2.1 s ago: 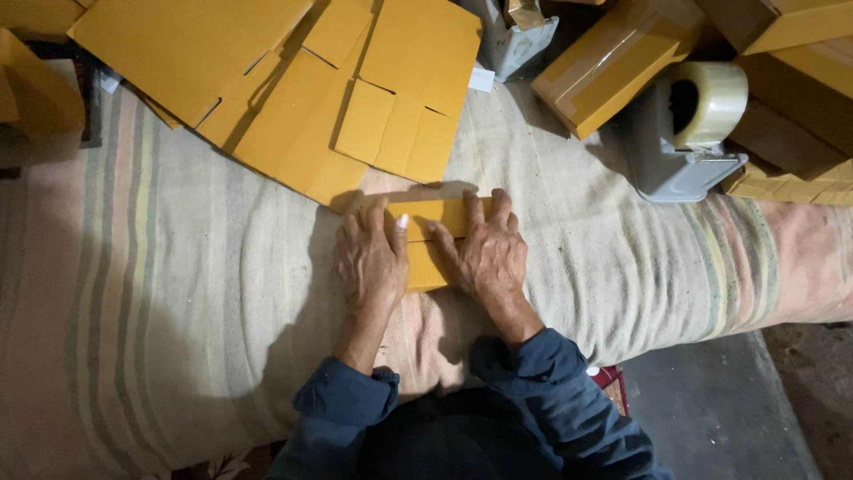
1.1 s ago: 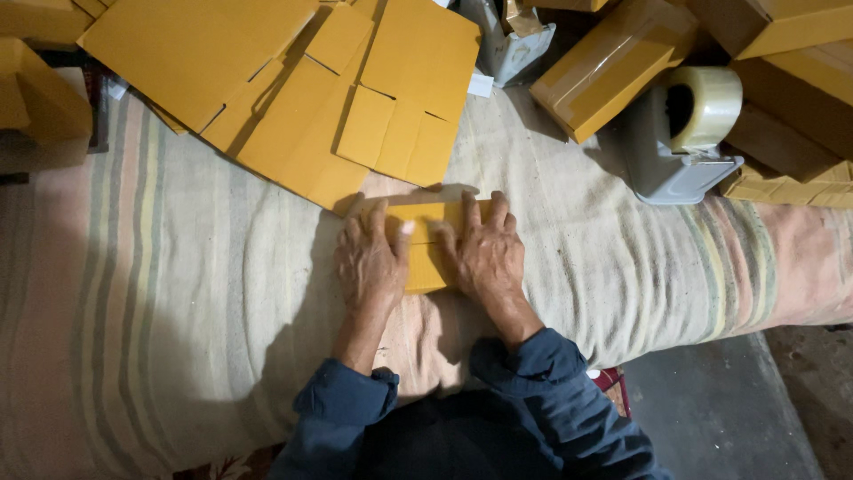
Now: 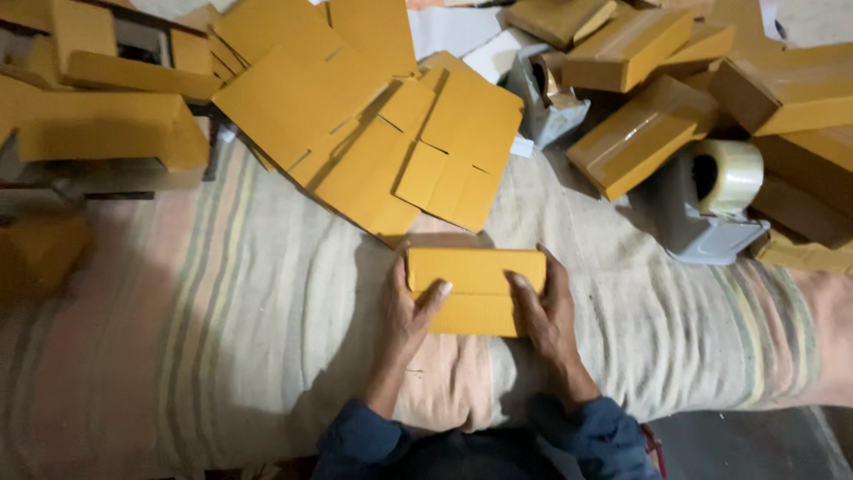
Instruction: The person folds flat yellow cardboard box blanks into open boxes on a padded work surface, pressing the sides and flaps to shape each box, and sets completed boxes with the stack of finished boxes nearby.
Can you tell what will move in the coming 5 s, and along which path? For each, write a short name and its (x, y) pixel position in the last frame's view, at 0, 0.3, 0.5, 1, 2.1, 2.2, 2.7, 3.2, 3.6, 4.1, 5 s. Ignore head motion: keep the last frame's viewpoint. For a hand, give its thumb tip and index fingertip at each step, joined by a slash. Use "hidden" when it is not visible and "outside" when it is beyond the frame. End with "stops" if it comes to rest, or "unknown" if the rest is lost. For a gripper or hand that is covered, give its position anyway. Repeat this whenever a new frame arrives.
yellow cardboard box blank: (460, 151) (460, 151) (460, 151) (460, 151) (460, 151) (457, 162) (462, 195) (448, 252) (439, 271) (447, 251) (451, 241)
left hand: (447, 280)/(403, 239) (441, 300)/(404, 254) (443, 304)/(403, 260) (425, 299)/(400, 268) (423, 205)/(424, 213) (432, 189)/(440, 200) (412, 228)/(415, 224) (347, 260)/(361, 242) (372, 267)/(364, 248) (420, 303)/(389, 236) (422, 274)/(392, 234)
right hand: (518, 279)/(538, 250) (531, 292)/(544, 260) (510, 294)/(532, 257) (516, 280)/(516, 265) (489, 295)/(483, 287) (489, 295)/(485, 287) (507, 295)/(517, 271) (539, 265)/(524, 247) (516, 282)/(502, 252) (526, 236)/(494, 214) (512, 265)/(509, 236)

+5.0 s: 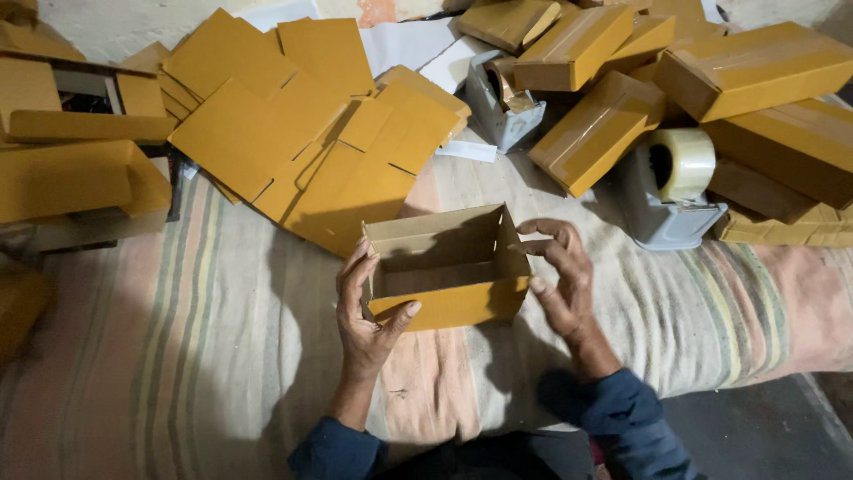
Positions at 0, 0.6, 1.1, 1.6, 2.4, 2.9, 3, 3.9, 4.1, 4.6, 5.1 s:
left hand: (415, 302)/(374, 257) (419, 304)/(368, 252) (427, 308)/(387, 259) (422, 312)/(404, 262) (399, 282)/(378, 241) (397, 283)/(362, 235) (397, 285)/(364, 238) (385, 283)/(366, 239) (400, 282)/(369, 241) (439, 262)/(428, 226) (436, 245)/(416, 236)
right hand: (526, 280)/(517, 243) (469, 283)/(462, 212) (470, 294)/(457, 218) (478, 274)/(486, 215) (491, 260)/(514, 222) (482, 266)/(501, 204) (476, 264)/(492, 221) (380, 281)/(391, 232) (425, 260)/(446, 218) (453, 255)/(466, 219) (454, 252)/(461, 219)

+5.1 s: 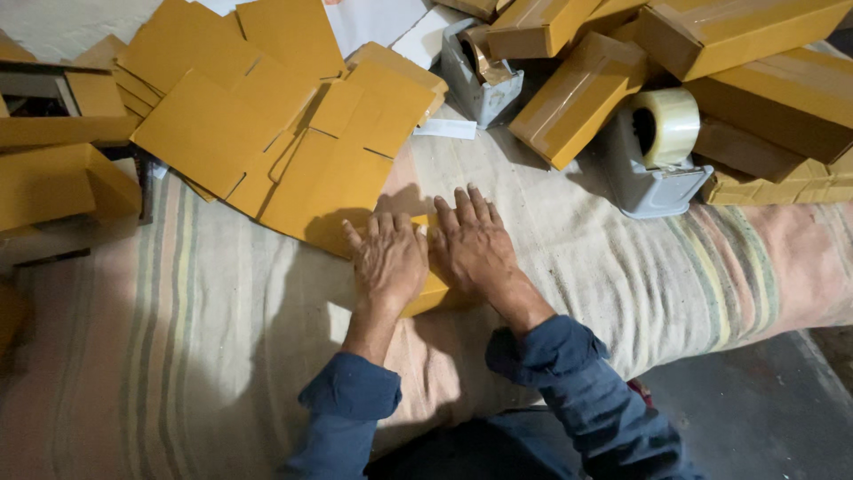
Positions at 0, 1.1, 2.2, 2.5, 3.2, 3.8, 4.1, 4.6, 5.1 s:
yellow cardboard box blank: (426, 264) (420, 267) (413, 263) (420, 261) (412, 264) stops
left hand: (418, 227)/(397, 219) (401, 214)/(394, 225) (400, 220)/(383, 235) (396, 222)/(377, 208) (400, 228)/(391, 230) (389, 247)/(383, 219) (410, 280)/(389, 231) (407, 303)/(383, 237) (415, 294)/(392, 239)
right hand: (437, 233)/(443, 197) (417, 215)/(435, 219) (410, 228)/(422, 215) (439, 219)/(448, 185) (413, 226)/(426, 220) (424, 226)/(434, 206) (419, 258)/(421, 216) (446, 269)/(425, 225) (442, 272)/(427, 227)

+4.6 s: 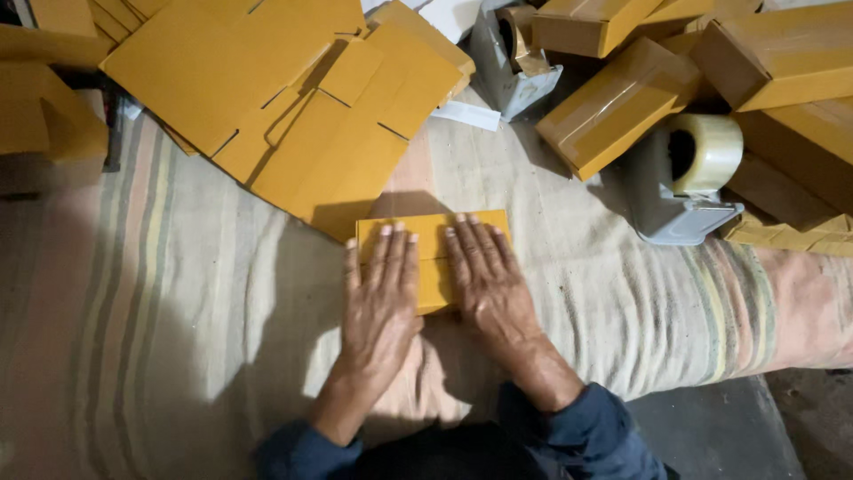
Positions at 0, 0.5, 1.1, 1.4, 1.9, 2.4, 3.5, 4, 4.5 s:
left hand: (419, 309)/(405, 235) (430, 302)/(415, 238) (433, 244)/(417, 205) (413, 224)/(399, 219) (411, 217)/(396, 227) (403, 217)/(391, 219) (399, 218)/(389, 220) (400, 221)/(388, 212) (411, 220)/(394, 218)
right hand: (468, 278)/(454, 228) (464, 281)/(456, 231) (459, 275)/(470, 225) (419, 220)/(435, 217) (432, 220)/(456, 223) (453, 214)/(462, 220) (451, 221)/(464, 208) (460, 219)/(466, 207) (456, 224)/(464, 218)

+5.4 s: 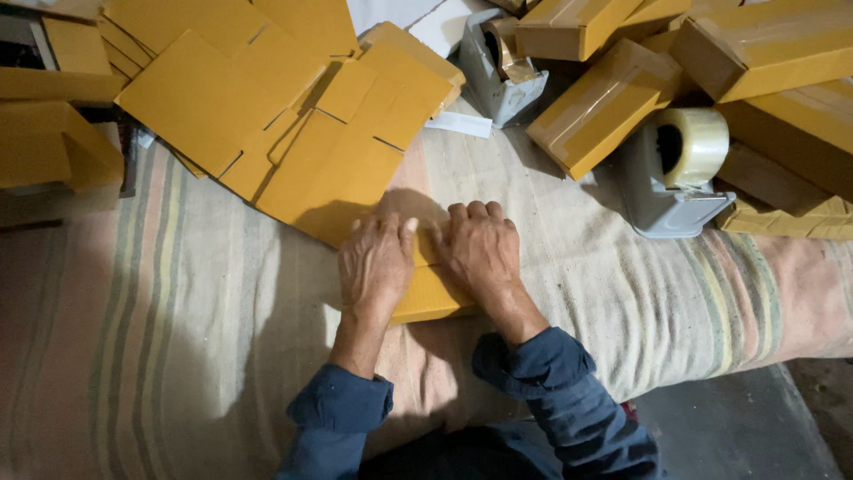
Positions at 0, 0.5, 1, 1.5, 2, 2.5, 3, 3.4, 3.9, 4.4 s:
left hand: (406, 223)/(393, 229) (400, 219)/(391, 214) (401, 223)/(388, 209) (413, 226)/(401, 235) (411, 231)/(404, 227) (412, 229)/(403, 229) (450, 302)/(429, 230) (433, 330)/(413, 246) (424, 307)/(400, 249) (379, 257)/(350, 246)
right hand: (445, 226)/(460, 218) (450, 219)/(456, 210) (451, 226)/(457, 213) (444, 221)/(457, 227) (435, 228)/(445, 222) (444, 222)/(462, 223) (448, 327)/(448, 221) (468, 323)/(459, 224) (462, 298)/(467, 234) (475, 249)/(488, 247)

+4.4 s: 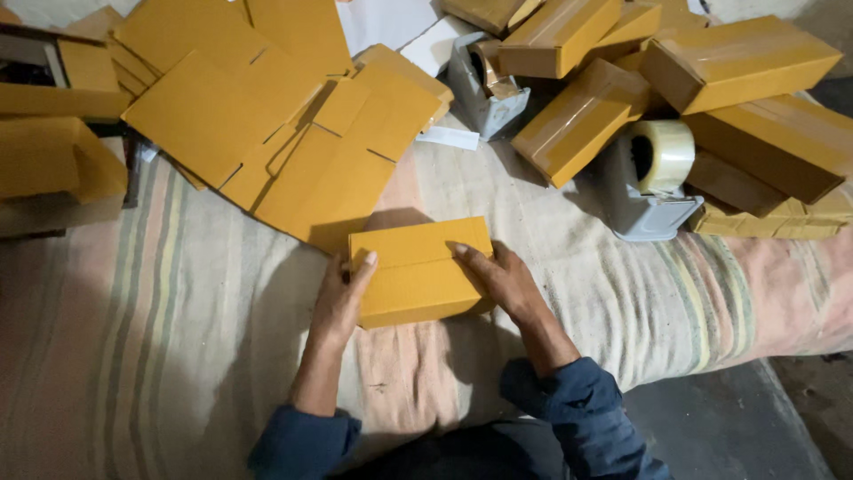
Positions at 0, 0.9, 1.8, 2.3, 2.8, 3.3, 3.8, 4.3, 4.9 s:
yellow cardboard box blank: (421, 272) (431, 285) (431, 288) (435, 289) (437, 290) (433, 291) stops
left hand: (375, 256)/(347, 248) (393, 347)/(380, 280) (387, 311)/(381, 275) (373, 338)/(345, 269) (442, 275)/(423, 243) (398, 262)/(374, 232) (385, 269)/(355, 240) (406, 268)/(380, 236) (415, 258)/(387, 227)
right hand: (464, 247)/(478, 248) (474, 323)/(468, 276) (470, 297)/(473, 255) (362, 304)/(373, 256) (462, 264)/(483, 226) (405, 270)/(424, 230) (410, 264)/(427, 225) (450, 256)/(469, 225) (423, 259)/(438, 224)

